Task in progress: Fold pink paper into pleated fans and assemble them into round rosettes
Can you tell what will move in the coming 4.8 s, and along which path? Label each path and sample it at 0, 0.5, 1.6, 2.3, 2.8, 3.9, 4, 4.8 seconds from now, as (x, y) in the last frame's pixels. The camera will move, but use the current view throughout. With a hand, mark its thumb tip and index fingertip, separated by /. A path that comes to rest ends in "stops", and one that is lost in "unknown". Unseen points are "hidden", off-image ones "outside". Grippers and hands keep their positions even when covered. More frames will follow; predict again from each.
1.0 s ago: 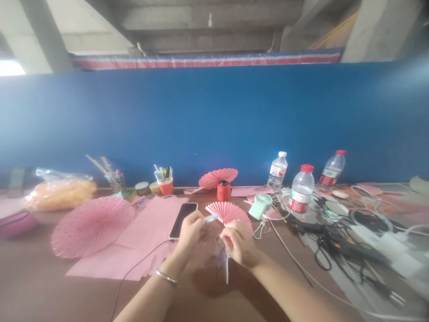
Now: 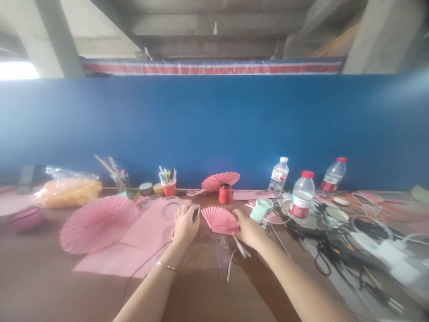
small pink pleated paper fan: (221, 219) (219, 219) (225, 194) (224, 197) (229, 194) (220, 186) (220, 186) (227, 180)
left hand: (196, 215)/(200, 207) (210, 228)/(213, 229) (222, 198)/(223, 192) (225, 202)/(230, 194) (225, 203)/(228, 202) (214, 181)/(209, 176) (214, 180)/(210, 175) (216, 178)/(214, 178)
right hand: (238, 231)/(234, 212) (236, 231)/(231, 214) (229, 200)/(232, 202) (229, 198)/(232, 202) (225, 198)/(230, 201) (230, 191)/(233, 198) (230, 191)/(233, 198) (235, 189)/(236, 199)

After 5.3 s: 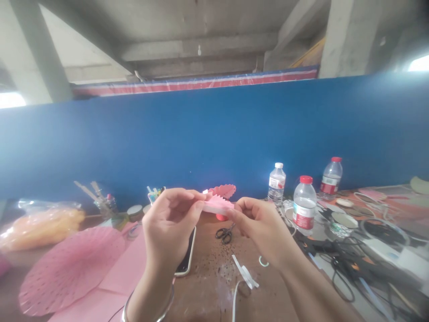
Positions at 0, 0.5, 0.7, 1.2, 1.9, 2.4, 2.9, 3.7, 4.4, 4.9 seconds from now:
small pink pleated paper fan: (216, 204) (218, 205) (217, 205) (202, 202) (221, 233) (215, 224) (207, 216) (222, 229) (225, 213) (228, 213)
left hand: (201, 201)/(193, 199) (204, 203)/(188, 197) (201, 201)/(188, 199) (173, 193)/(161, 190) (205, 204)/(196, 198) (204, 206)/(199, 194) (195, 197)/(200, 193) (217, 212)/(225, 203) (220, 220)/(226, 213) (222, 227)/(230, 219)
right hand: (227, 206)/(241, 224) (230, 208)/(242, 225) (227, 208)/(239, 221) (229, 209)/(237, 217) (235, 209)/(229, 208) (208, 231)/(214, 246) (204, 231)/(208, 242) (227, 211)/(224, 207) (233, 220)/(223, 220) (231, 221)/(221, 221)

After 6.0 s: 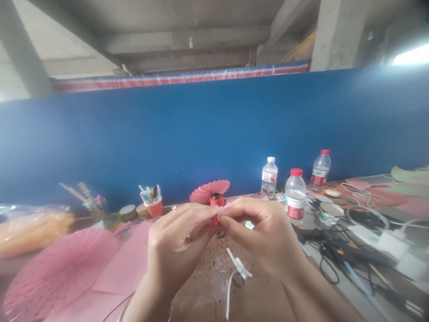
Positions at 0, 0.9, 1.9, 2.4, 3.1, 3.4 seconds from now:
small pink pleated paper fan: (217, 213) (213, 211) (204, 198) (215, 213) (217, 224) (217, 224)
left hand: (215, 222)/(218, 215) (217, 216)/(218, 207) (198, 200)/(200, 196) (215, 218)/(219, 215) (227, 233)/(226, 230) (226, 233)/(225, 231)
right hand: (222, 220)/(215, 224) (226, 214)/(215, 213) (259, 189)/(252, 195) (258, 185)/(253, 189) (250, 195)/(251, 195) (252, 204)/(248, 197)

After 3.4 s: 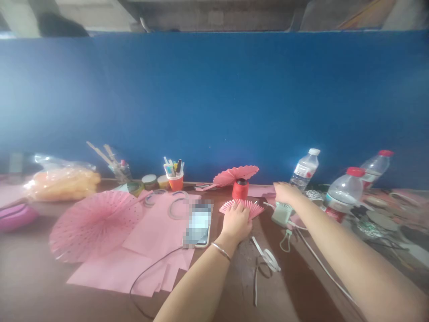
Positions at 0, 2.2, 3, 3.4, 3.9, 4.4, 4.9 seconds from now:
small pink pleated paper fan: (241, 208) (253, 213) stops
long pink paper strip: (263, 191) (223, 237) (249, 280) (245, 294) (249, 293) (247, 288) (257, 251)
white tape backing scraps: (266, 259) (266, 257) (289, 224) stops
left hand: (249, 219)/(247, 217) (214, 212)/(205, 220) (239, 244)/(243, 238) (242, 241)/(244, 235) (247, 243)/(244, 239) (238, 233)/(239, 235) (227, 226)/(224, 222)
right hand: (278, 194)/(273, 186) (273, 286)/(262, 267) (269, 230)/(264, 219) (260, 240)/(254, 239) (254, 242)/(253, 243) (253, 249)/(251, 225) (267, 237)/(260, 237)

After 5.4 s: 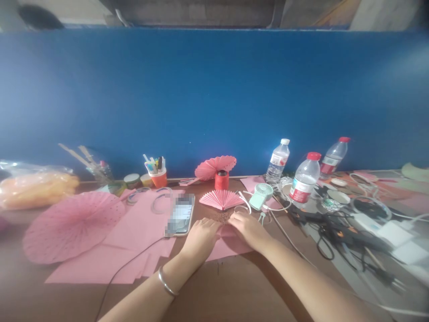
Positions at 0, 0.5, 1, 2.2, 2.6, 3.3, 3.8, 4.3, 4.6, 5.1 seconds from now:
long pink paper strip: (227, 242) (225, 230) (227, 226) (228, 227) (229, 227) (231, 225) (231, 225) (230, 226) (230, 225) (217, 230)
left hand: (219, 235)/(223, 228) (210, 222)/(213, 223) (220, 234)/(215, 226) (217, 232)/(221, 234) (217, 233)/(221, 233) (214, 231)/(218, 232) stops
right hand: (232, 225)/(229, 227) (238, 220)/(231, 218) (239, 219)/(234, 221) (243, 221)/(236, 223) (250, 223)/(242, 223) (266, 223)/(262, 223) (250, 222)/(244, 224) (255, 224)/(245, 221) (252, 225)/(243, 222) (224, 235)/(214, 230)

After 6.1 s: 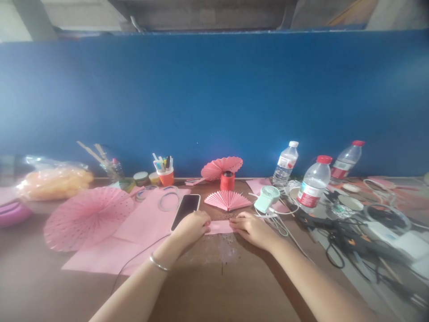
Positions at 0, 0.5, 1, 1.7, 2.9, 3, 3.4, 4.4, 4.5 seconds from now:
long pink paper strip: (220, 227) (220, 226) (228, 226) (232, 225) (232, 227) (232, 227) (231, 233) (231, 236) (232, 239)
left hand: (208, 226)/(210, 228) (209, 226)/(209, 231) (229, 247)/(226, 222) (224, 241)/(212, 219) (220, 229)/(220, 223) (219, 227)/(218, 228) (219, 228)/(218, 236) (218, 229)/(215, 238) (221, 231)/(217, 241)
right hand: (236, 228)/(228, 226) (236, 228)/(228, 226) (236, 226)/(228, 224) (260, 224)/(260, 229) (245, 226)/(242, 222) (245, 224)/(245, 222) (245, 226)/(247, 227) (256, 216)/(244, 218) (246, 217)/(241, 222)

